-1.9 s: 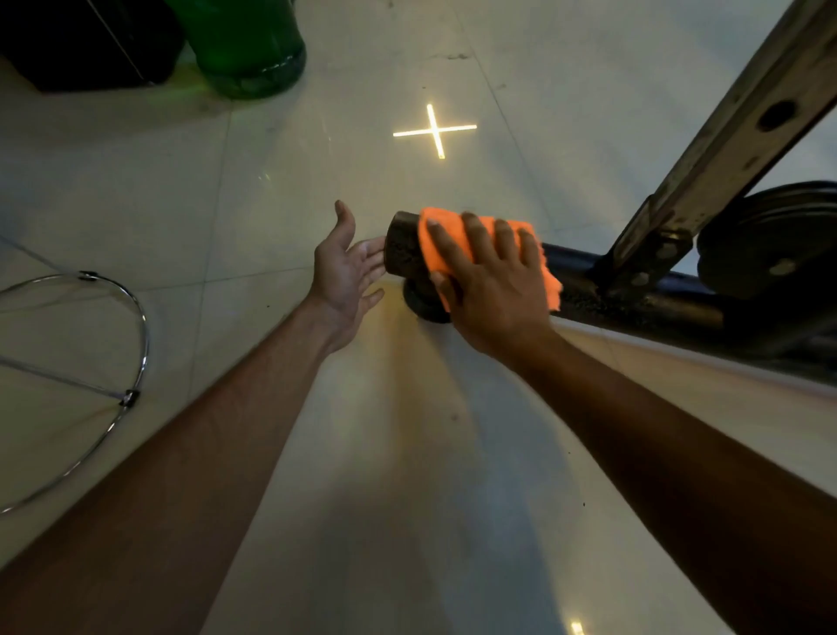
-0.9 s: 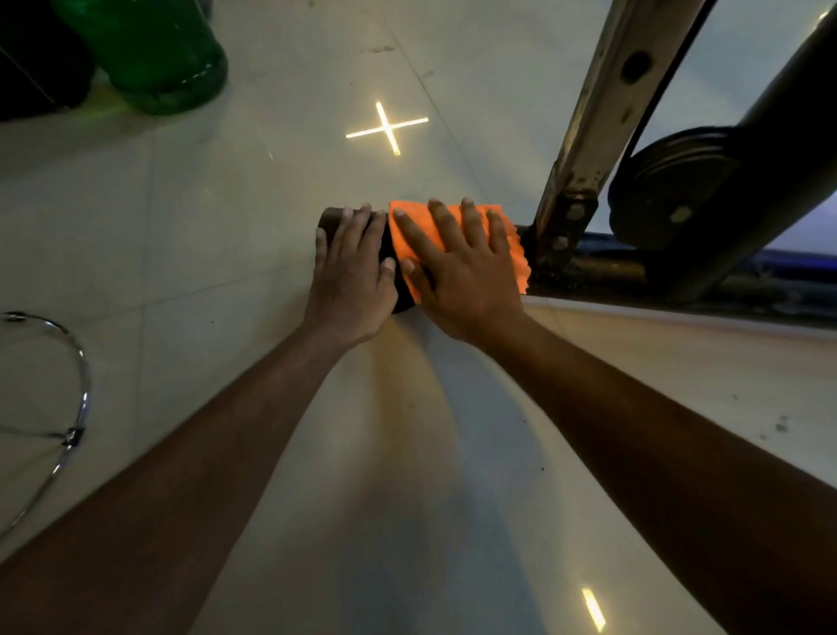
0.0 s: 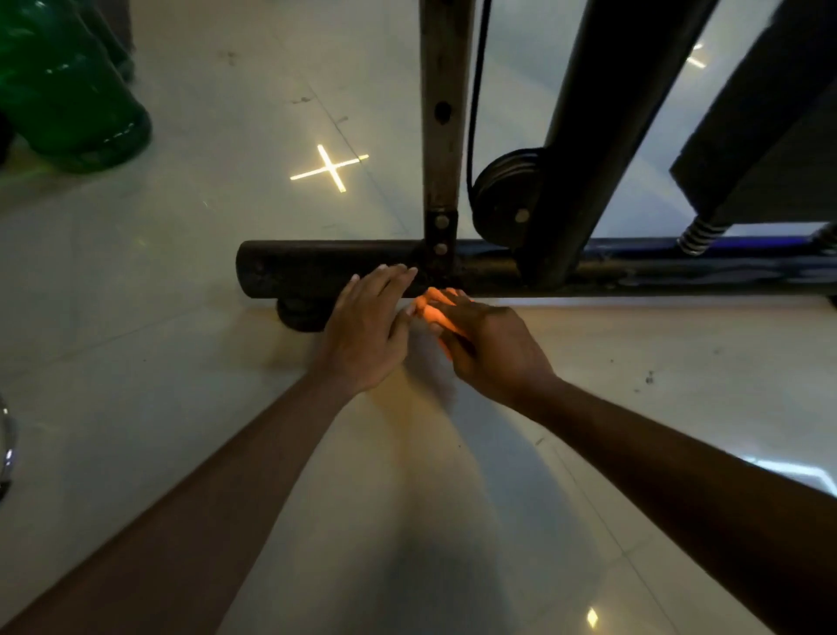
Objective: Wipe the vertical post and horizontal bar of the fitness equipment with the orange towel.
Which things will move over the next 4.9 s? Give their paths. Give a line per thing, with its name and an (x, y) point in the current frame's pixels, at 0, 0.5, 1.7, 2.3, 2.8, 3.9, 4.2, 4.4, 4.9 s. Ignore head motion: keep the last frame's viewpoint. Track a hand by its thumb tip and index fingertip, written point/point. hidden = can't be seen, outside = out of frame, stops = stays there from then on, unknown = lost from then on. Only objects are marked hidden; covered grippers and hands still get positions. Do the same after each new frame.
orange towel: (445, 314) (647, 282) (624, 275) (649, 283) (736, 286) (739, 273) (742, 274) (772, 270) (748, 271)
left hand: (408, 306)/(408, 264) (571, 295)/(607, 244) (544, 267)/(588, 222) (594, 305)/(611, 252) (671, 268)/(664, 238) (674, 266)/(663, 234) (675, 275)/(663, 234) (673, 277)/(660, 235) (665, 280)/(655, 241)
right hand: (436, 329)/(424, 290) (634, 288)/(643, 248) (591, 294)/(612, 249) (637, 297)/(640, 255) (723, 286)/(746, 256) (701, 285)/(735, 243) (698, 285)/(723, 245) (738, 271)/(765, 235) (704, 286)/(722, 238)

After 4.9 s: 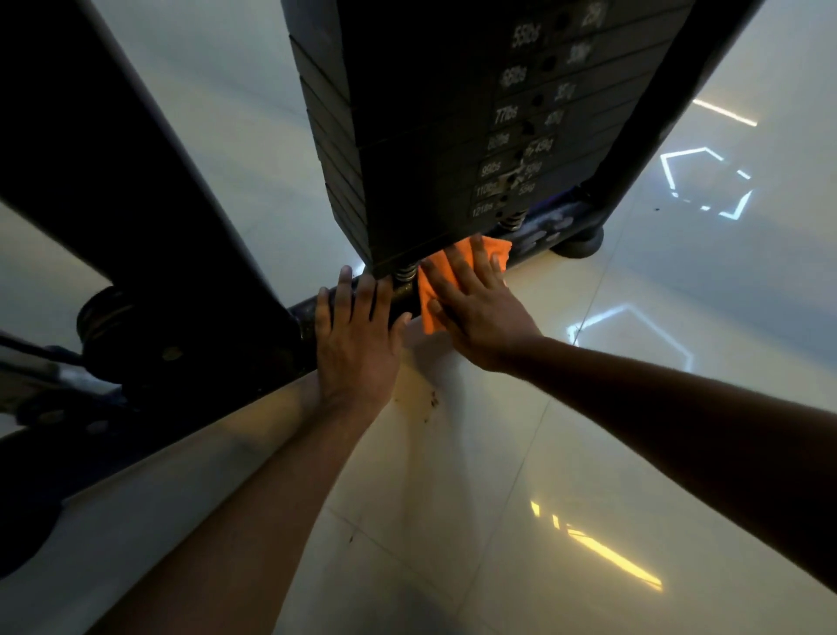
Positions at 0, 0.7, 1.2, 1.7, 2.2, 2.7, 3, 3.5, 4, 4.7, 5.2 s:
orange towel: (462, 278) (468, 273) (589, 242) (560, 225) (576, 216) (578, 215) (577, 213) (559, 227) (572, 217) (553, 223) (564, 227)
left hand: (399, 314)/(376, 276) (407, 312)/(378, 271) (532, 267)/(502, 233) (505, 251)/(479, 228) (508, 256)/(490, 219) (510, 257)/(487, 216) (510, 254)/(486, 217) (511, 253)/(487, 218) (502, 254)/(483, 222) (487, 258)/(487, 210) (515, 252)/(488, 217)
right hand: (435, 305)/(430, 253) (456, 308)/(445, 252) (578, 248)/(561, 216) (540, 253)/(538, 207) (555, 230)/(560, 187) (548, 233)/(554, 192) (558, 222)/(558, 183) (534, 244)/(530, 201) (559, 225)/(552, 185) (526, 229)/(524, 199) (537, 251)/(537, 202)

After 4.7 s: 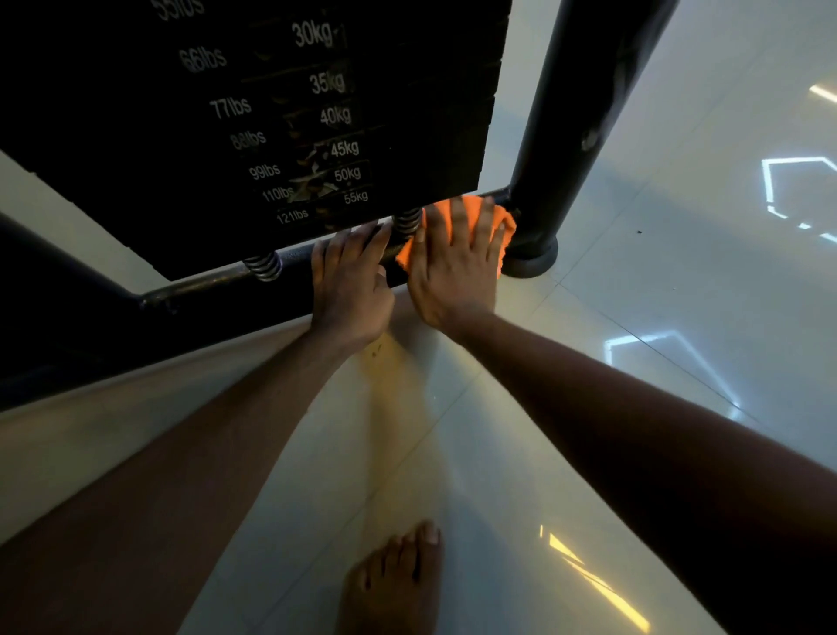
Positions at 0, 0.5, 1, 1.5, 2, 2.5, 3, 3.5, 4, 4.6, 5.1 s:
orange towel: (458, 236) (464, 242) (488, 232) (482, 235) hidden hidden hidden hidden hidden hidden hidden
left hand: (373, 266)/(381, 212) (404, 265)/(380, 221) (399, 267)/(375, 225) (400, 278)/(380, 234) unknown
right hand: (417, 239)/(432, 203) (427, 266)/(437, 209) (466, 245)/(478, 195) (465, 264)/(465, 211) unknown

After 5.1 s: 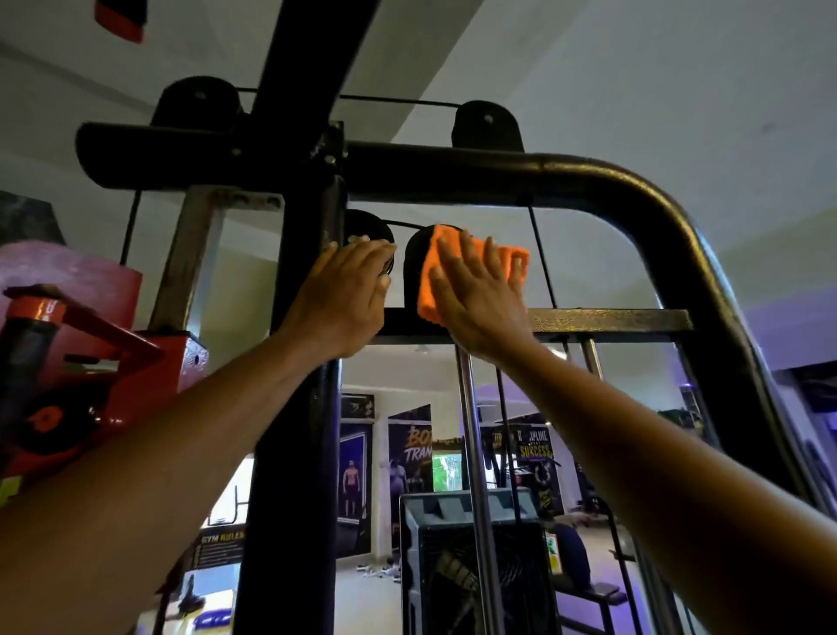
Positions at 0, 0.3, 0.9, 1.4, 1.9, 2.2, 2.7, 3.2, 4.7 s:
orange towel: (471, 275) (466, 292) (452, 272) (541, 313) (610, 329) (594, 332) (672, 327) (747, 327) (731, 315)
left hand: (384, 272)/(390, 240) (391, 282)/(392, 243) (390, 288)/(391, 242) (410, 319)/(418, 273) (483, 334)/(484, 290) (529, 332)/(524, 292) (601, 335)/(587, 297) (653, 343)/(634, 313) (681, 231)/(659, 245)
right hand: (437, 275)/(453, 229) (426, 302)/(436, 252) (418, 270)/(425, 228) (521, 314)/(521, 274) (578, 320)/(585, 281) (572, 338)/(569, 293) (646, 325)/(643, 285) (718, 308)/(697, 288) (730, 314)/(740, 271)

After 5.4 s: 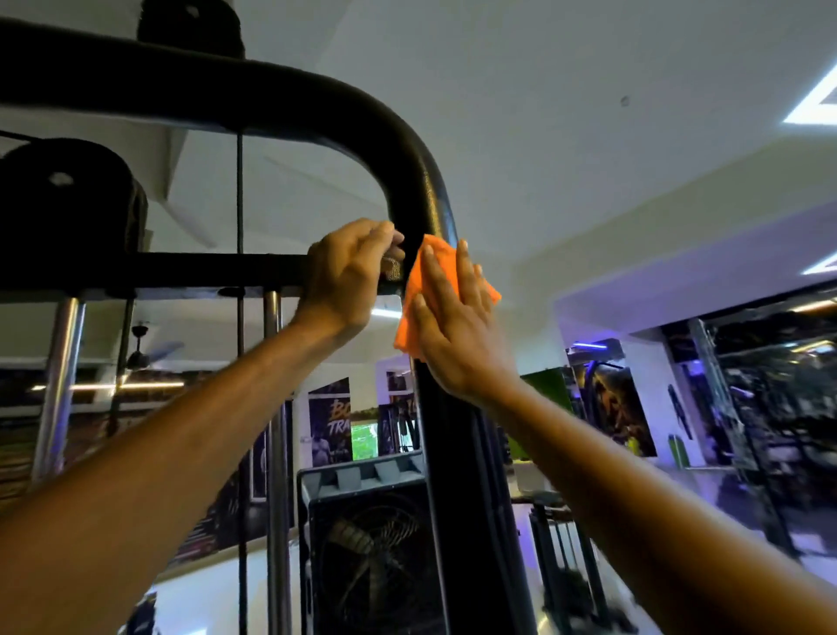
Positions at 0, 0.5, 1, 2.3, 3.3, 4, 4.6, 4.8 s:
orange towel: (442, 296) (447, 361) (451, 399) (484, 528) (493, 596) outside outside outside
left hand: (378, 222)/(398, 243) (417, 288)/(429, 307) (402, 295)/(431, 311) (428, 448)/(431, 405) (446, 553)/(436, 487) (467, 634)/(434, 556) outside/(455, 633) outside
right hand: (419, 296)/(437, 242) (429, 365)/(448, 305) (438, 397)/(461, 338) (454, 551)/(475, 477) (469, 617)/(502, 541) outside outside outside

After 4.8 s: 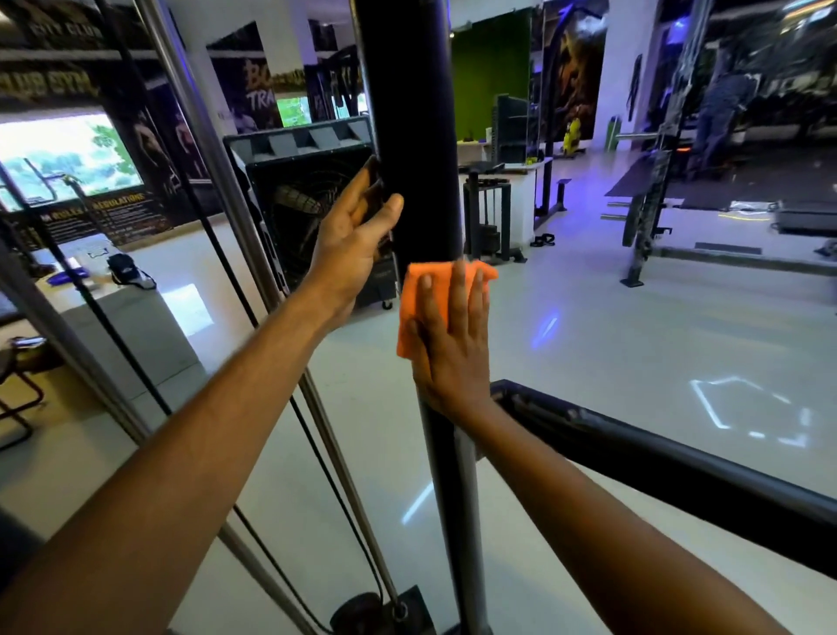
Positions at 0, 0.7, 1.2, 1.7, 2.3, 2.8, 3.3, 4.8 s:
orange towel: (443, 306) (445, 310) (457, 378) (467, 443) (468, 465) (469, 506) (469, 528) (469, 525)
left hand: (395, 205)/(385, 165) (403, 255)/(392, 223) (416, 317)/(411, 292) (429, 371)/(417, 349) (434, 418)/(424, 397) (438, 452)/(434, 427) (441, 490)/(441, 465) (445, 514)/(434, 481)
right hand: (410, 321)/(432, 274) (415, 327)/(454, 278) (427, 399)/(460, 351) (444, 472)/(464, 425) (445, 493)/(467, 452) (449, 522)/(468, 490) (450, 544)/(467, 511) (453, 537)/(471, 506)

